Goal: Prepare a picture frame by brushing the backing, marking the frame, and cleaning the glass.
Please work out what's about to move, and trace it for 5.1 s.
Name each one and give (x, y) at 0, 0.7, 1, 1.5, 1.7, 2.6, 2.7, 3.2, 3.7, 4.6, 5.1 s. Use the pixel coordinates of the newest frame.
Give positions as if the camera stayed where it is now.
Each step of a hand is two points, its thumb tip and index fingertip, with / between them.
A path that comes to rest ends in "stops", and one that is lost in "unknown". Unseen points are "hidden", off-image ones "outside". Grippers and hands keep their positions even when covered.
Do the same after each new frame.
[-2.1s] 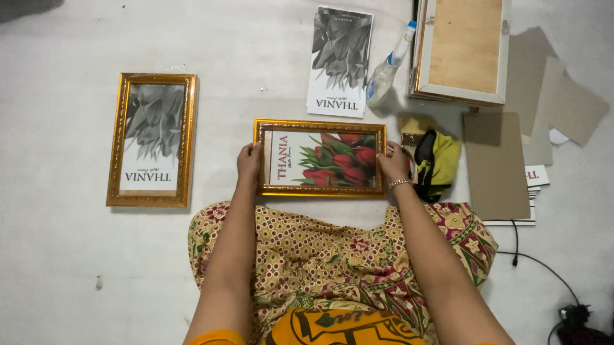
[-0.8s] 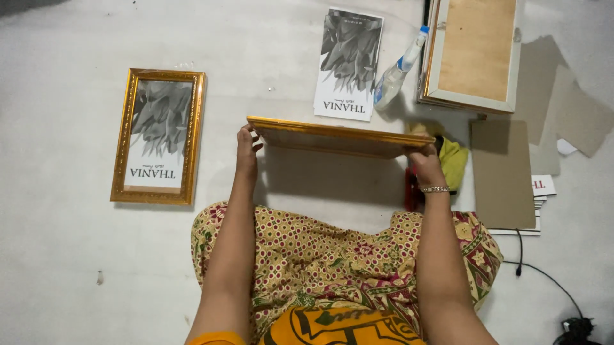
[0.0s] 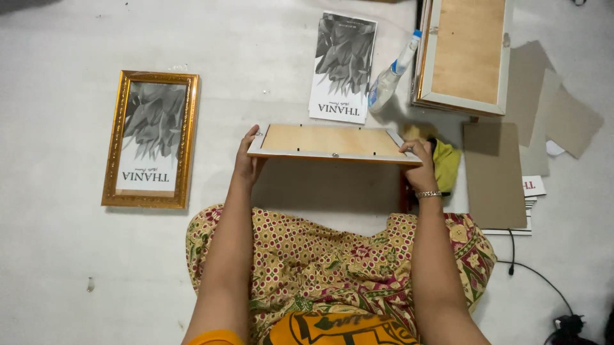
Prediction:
gold picture frame with red tulip print and plywood backing: (332, 144) (334, 152) (333, 154) (326, 160) stops
wide wooden paintbrush: (416, 134) (416, 134) (416, 134) (416, 134) (416, 134) (416, 134) (416, 134) (422, 142) (434, 135) (410, 146) (388, 150)
left hand: (252, 136)/(256, 127) (273, 161)/(262, 148) (274, 164)/(263, 149) (271, 172)/(257, 160) (271, 171)/(257, 159) (275, 167)/(257, 157) (275, 166)/(257, 157) (274, 163)/(256, 154) (275, 163)/(257, 154) (277, 145)/(238, 136) (278, 145)/(239, 135)
right hand: (393, 161)/(401, 151) (408, 188)/(398, 160) (386, 188)/(395, 157) (378, 163)/(392, 159) (379, 166)/(392, 165) (405, 155)/(407, 156) (410, 161)/(414, 160) (406, 162)/(422, 156) (426, 158)/(432, 149) (412, 144)/(415, 143) (383, 145)/(394, 149)

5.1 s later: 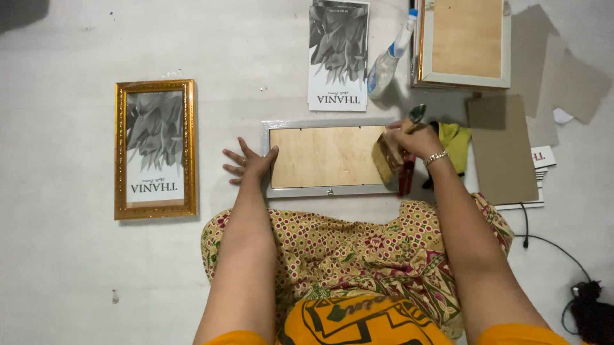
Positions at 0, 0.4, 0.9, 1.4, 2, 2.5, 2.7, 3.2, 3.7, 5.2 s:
wide wooden paintbrush: (395, 146) (401, 164) (397, 165) (393, 138) (324, 175) (310, 176) (363, 173) (405, 150) (402, 171) (332, 134)
left hand: (277, 146)/(237, 140) (277, 145)/(237, 140) (278, 145)/(238, 141) (278, 146)/(239, 141) (273, 146)/(241, 142) (253, 140)/(241, 143) (254, 140)/(241, 142) (260, 146)/(241, 144) stops
right hand: (384, 135)/(396, 138) (399, 157)/(394, 153) (390, 156)/(390, 151) (393, 146)/(396, 134) (324, 181)/(320, 175) (314, 183)/(309, 174) (370, 179)/(365, 176) (398, 147)/(405, 143) (397, 163)/(394, 162) (336, 141)/(332, 131)

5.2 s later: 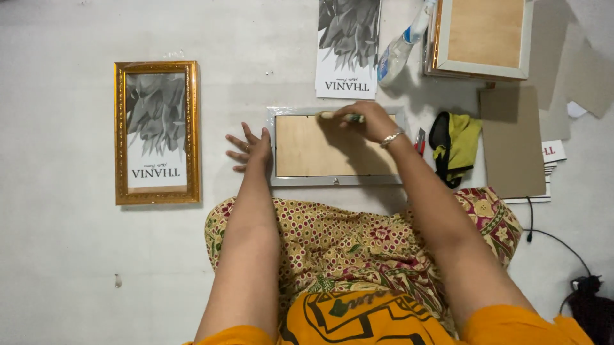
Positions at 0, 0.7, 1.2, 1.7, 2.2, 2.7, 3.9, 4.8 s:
wide wooden paintbrush: (338, 117) (299, 156) (300, 154) (302, 119) (392, 117) (336, 135) (405, 141) (427, 150)
right hand: (342, 125)/(338, 114) (290, 149)/(294, 145) (290, 148)/(299, 146) (298, 116)/(300, 107) (391, 111)/(393, 109) (339, 130)/(341, 127) (402, 137)/(401, 136) (429, 146)/(429, 145)

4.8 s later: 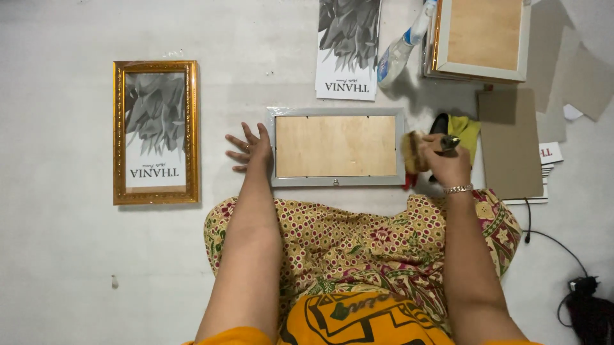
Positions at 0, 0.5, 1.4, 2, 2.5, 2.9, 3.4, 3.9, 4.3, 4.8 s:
wide wooden paintbrush: (423, 149) (420, 149) (361, 170) (337, 161) (334, 121) (318, 124) (299, 155) (294, 168) (296, 88) (342, 112)
right hand: (425, 146)/(425, 145) (424, 147)/(422, 143) (363, 166)/(361, 158) (338, 154)/(337, 146) (334, 117)/(337, 112) (317, 114)/(322, 111) (294, 152)/(296, 145) (286, 161)/(293, 159) (290, 85)/(296, 79) (341, 104)/(347, 103)

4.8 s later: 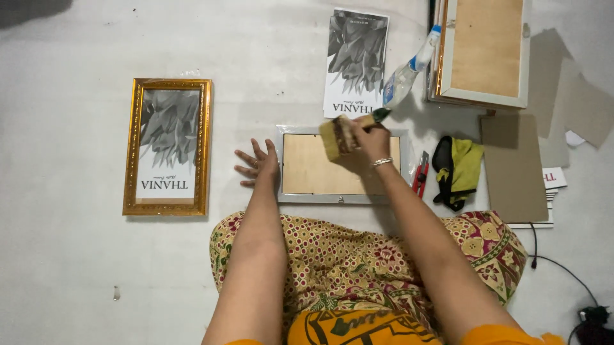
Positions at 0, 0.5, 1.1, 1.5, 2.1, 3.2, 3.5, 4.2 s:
wide wooden paintbrush: (349, 132) (391, 140) (366, 150) (349, 160) (410, 169) (437, 145) stops
red utility knife: (420, 176) (420, 176) (420, 176) (420, 176) (420, 176) (420, 176) (432, 191) (425, 168)
right hand: (348, 125)/(354, 124) (393, 137)/(398, 132) (371, 149)/(376, 148) (349, 157)/(354, 154) (410, 167)/(413, 164) (411, 176)/(424, 177) (405, 179)/(426, 174) (417, 140)/(396, 151)

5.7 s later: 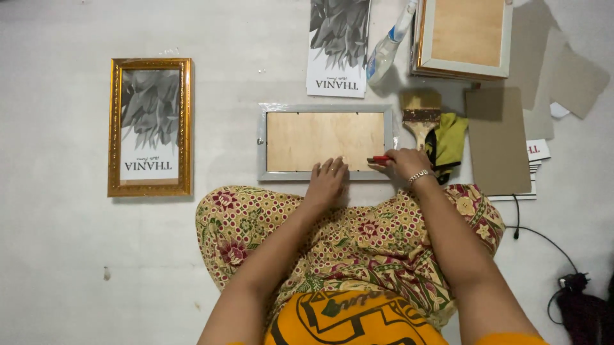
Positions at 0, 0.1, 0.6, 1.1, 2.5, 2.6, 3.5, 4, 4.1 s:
red utility knife: (383, 159) (377, 159) (371, 161) (371, 164) (351, 158) (333, 159) (322, 166) (304, 153) (298, 157)
left hand: (345, 189)/(347, 166) (345, 187)/(349, 166) (347, 180)/(353, 167) (351, 182)/(353, 168) (289, 180)/(290, 166) (295, 174)/(296, 161) (306, 163)/(304, 162) (278, 150)/(279, 138) (262, 146)/(264, 136)
right hand: (385, 164)/(384, 161) (381, 161)/(379, 158) (374, 160)/(373, 156) (371, 166)/(369, 162) (359, 157)/(353, 153) (342, 159)/(334, 153) (319, 166)/(314, 164) (309, 160)/(308, 150) (296, 158)/(296, 149)

